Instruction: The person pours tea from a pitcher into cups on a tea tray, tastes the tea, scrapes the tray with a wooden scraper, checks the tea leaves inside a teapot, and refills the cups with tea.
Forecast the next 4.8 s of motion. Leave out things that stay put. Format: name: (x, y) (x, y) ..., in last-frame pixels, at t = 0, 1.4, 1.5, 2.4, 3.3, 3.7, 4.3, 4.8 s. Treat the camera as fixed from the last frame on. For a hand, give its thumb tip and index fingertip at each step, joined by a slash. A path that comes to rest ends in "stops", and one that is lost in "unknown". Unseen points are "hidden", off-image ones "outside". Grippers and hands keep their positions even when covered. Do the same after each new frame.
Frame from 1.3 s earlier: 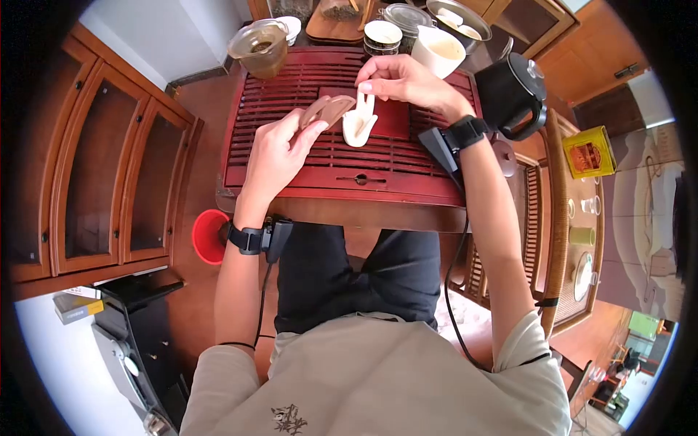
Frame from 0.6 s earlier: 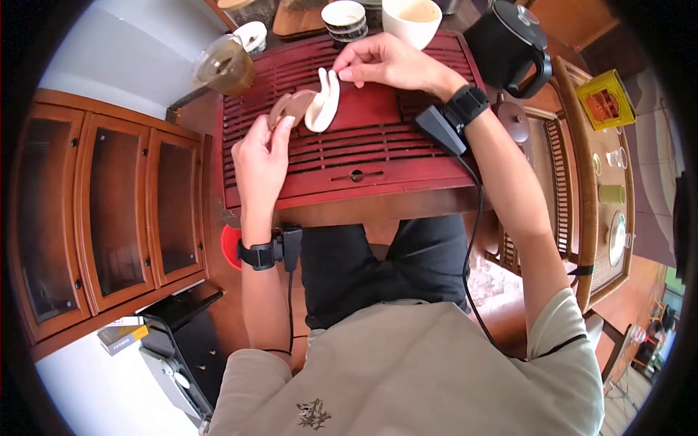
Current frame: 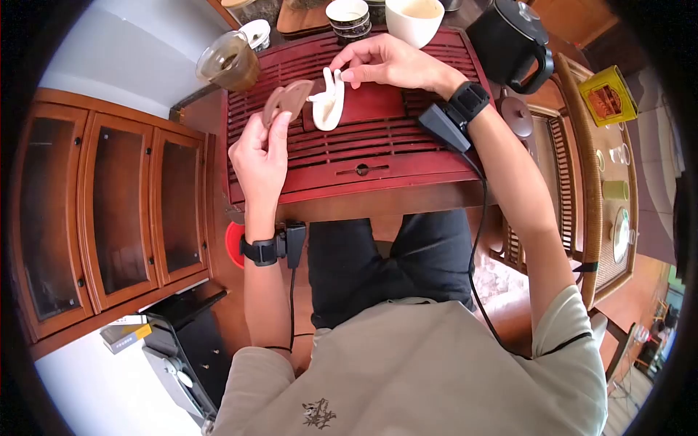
brown wooden scraper: (288, 100) (289, 104) (282, 101) (306, 108) (281, 101) (287, 103) (299, 107) (301, 106)
white hand-shaped ceramic holder: (328, 102) (336, 107) (335, 108) (353, 92) (340, 103) (343, 86) stops
left hand: (287, 114)/(282, 122) (289, 115)/(278, 133) (286, 114)/(274, 134) (305, 121)/(289, 138) (281, 111)/(272, 132) (288, 115)/(274, 137) (302, 117)/(286, 135) (296, 116)/(285, 135)
right hand: (343, 77)/(330, 74) (340, 95)/(340, 86) (342, 98)/(345, 92) (349, 74)/(351, 74) (347, 104)/(348, 100) (349, 84)/(353, 80) (350, 75)/(354, 74) (350, 73)/(354, 74)

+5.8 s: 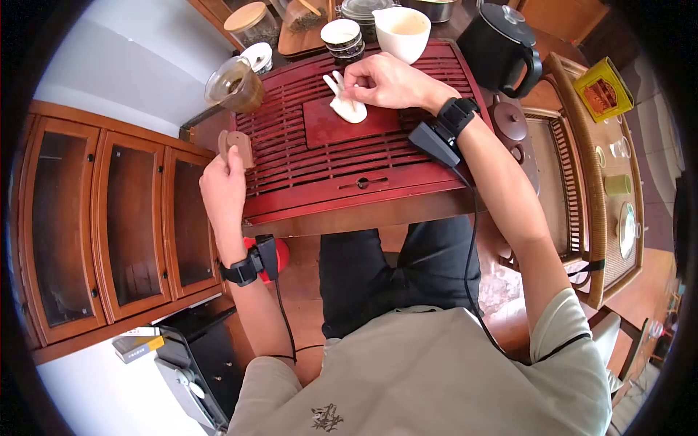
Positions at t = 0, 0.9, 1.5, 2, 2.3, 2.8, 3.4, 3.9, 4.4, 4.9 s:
brown wooden scraper: (236, 148) (283, 129) (281, 128) (248, 148) (261, 136) (258, 139) (228, 156) (268, 140) (264, 135) (240, 154)
left hand: (238, 145)/(240, 163) (280, 131)/(278, 149) (277, 129)/(273, 150) (246, 148)/(249, 172) (263, 135)/(262, 152) (259, 138)/(258, 160) (231, 153)/(236, 172) (267, 141)/(265, 160) (265, 137)/(261, 156) (240, 151)/(243, 176)
right hand: (348, 93)/(355, 93) (349, 105)/(359, 105) (349, 96)/(357, 96) (340, 98)/(331, 76) (340, 97)/(332, 79) (340, 89)/(334, 78) (340, 93)/(338, 79) (342, 94)/(344, 86) stops

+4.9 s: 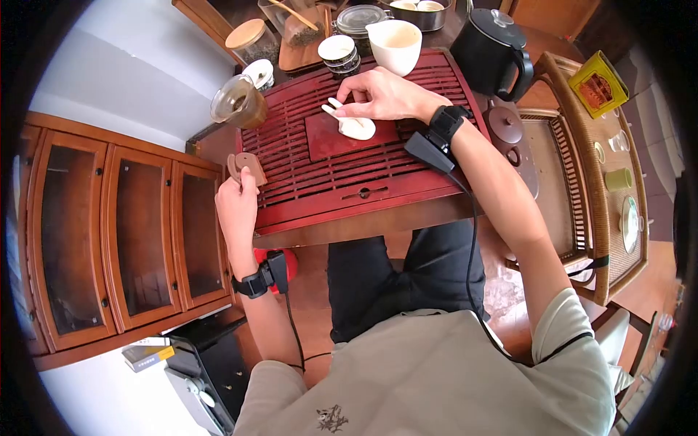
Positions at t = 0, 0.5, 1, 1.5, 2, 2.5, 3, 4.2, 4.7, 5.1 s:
brown wooden scraper: (246, 168) (254, 160) (295, 143) (232, 178) (279, 144) (252, 168) (243, 181) (287, 145) (286, 140) (294, 142)
left hand: (247, 166)/(250, 190) (256, 159)/(254, 174) (291, 147)/(287, 169) (235, 177)/(241, 199) (276, 147)/(276, 172) (251, 167)/(254, 197) (241, 177)/(246, 207) (289, 157)/(281, 170) (287, 157)/(273, 144) (262, 152)/(263, 149)
right hand: (339, 115)/(345, 103) (340, 115)/(344, 104) (339, 114)/(346, 105) (340, 114)/(347, 105) (341, 112)/(347, 106) (341, 113)/(346, 105) (343, 110)/(341, 101) (322, 112)/(305, 92) (302, 133)/(303, 125) (308, 146)/(313, 138)

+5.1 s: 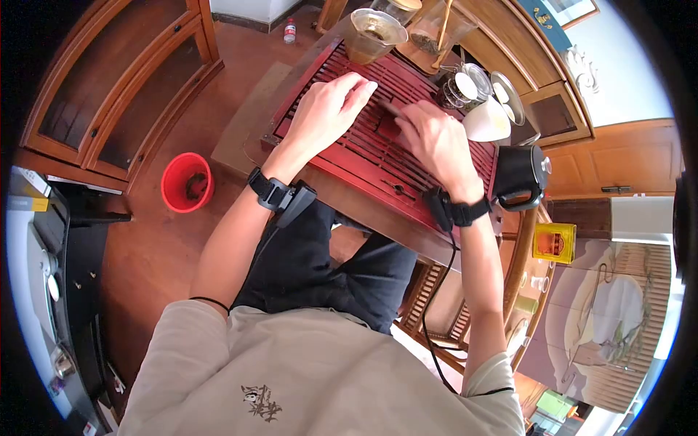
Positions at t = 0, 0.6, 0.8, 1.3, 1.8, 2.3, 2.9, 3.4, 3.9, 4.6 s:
brown wooden scraper: (393, 109) (417, 93) (392, 116) (413, 126) (411, 175) (410, 161) (483, 193) (448, 122) stops
left hand: (369, 89)/(361, 85) (364, 86)/(361, 94) (363, 87)/(358, 95) (367, 88)/(362, 98) (369, 90)/(362, 100) (365, 91)/(359, 101) (367, 91)/(362, 104) (362, 92)/(356, 101) (366, 89)/(361, 101) (367, 89)/(362, 101)
right hand: (401, 123)/(409, 122) (422, 103)/(424, 104) (402, 129)/(397, 122) (419, 138)/(424, 134) (426, 189)/(427, 181) (430, 177)/(425, 164) (495, 205)/(498, 197) (466, 125)/(465, 116) (459, 124)/(469, 109) (438, 134)/(473, 111)

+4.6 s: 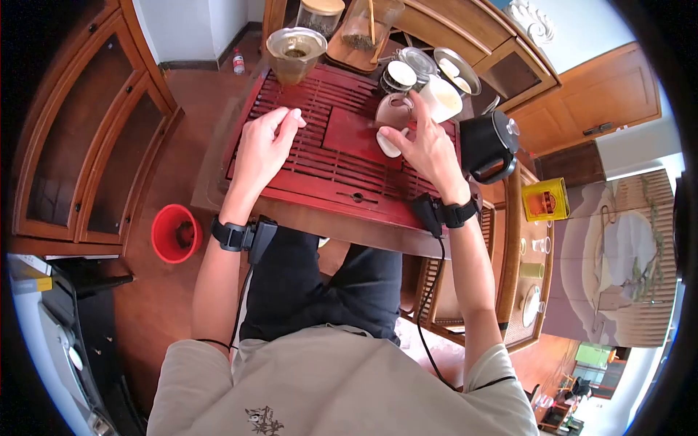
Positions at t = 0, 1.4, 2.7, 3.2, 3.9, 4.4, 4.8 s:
brown wooden scraper: (394, 111) (401, 111) (464, 131) stops
white hand-shaped ceramic holder: (389, 141) (389, 141) (452, 149) stops
brown clay teapot: (472, 198) (472, 198) (472, 198) (472, 198) (472, 200) (490, 205) (524, 112)
right hand: (382, 131)/(414, 96) (400, 138)/(407, 136) (494, 188)/(491, 182) (462, 225)/(477, 222) (483, 211)/(470, 230) (505, 214)/(498, 233) (555, 124)/(553, 156)

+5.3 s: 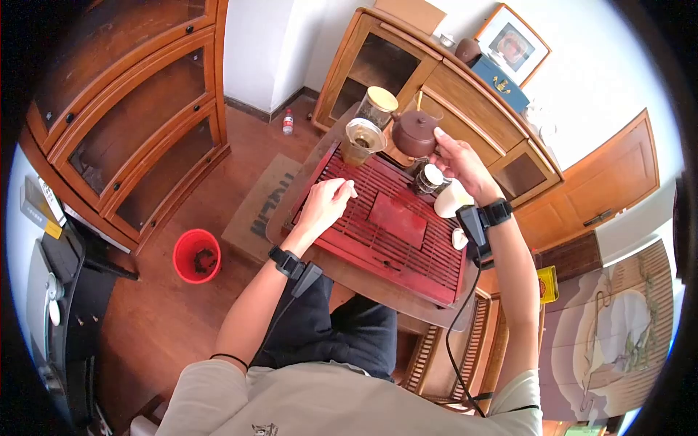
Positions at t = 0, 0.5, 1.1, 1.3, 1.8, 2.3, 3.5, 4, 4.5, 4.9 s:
brown clay teapot: (416, 133) (399, 135) (402, 121) (407, 112) (403, 122) (391, 123) (472, 285) stops
left hand: (350, 184)/(349, 197) (352, 183)/(351, 195) (352, 183)/(349, 195) (352, 184)/(350, 196) (351, 183)/(352, 197) (350, 182)/(352, 197) (353, 186)/(354, 200) (355, 191)/(352, 200) (354, 195)/(353, 203) (349, 201)/(350, 212)
right hand: (439, 129)/(435, 153) (415, 121)/(426, 147) (409, 102)/(424, 128) (413, 93)/(436, 117) (402, 104)/(427, 127) (403, 112)/(407, 127) (480, 294)/(473, 312) (491, 292)/(485, 299) (469, 264)/(459, 275) (463, 262)/(457, 272)

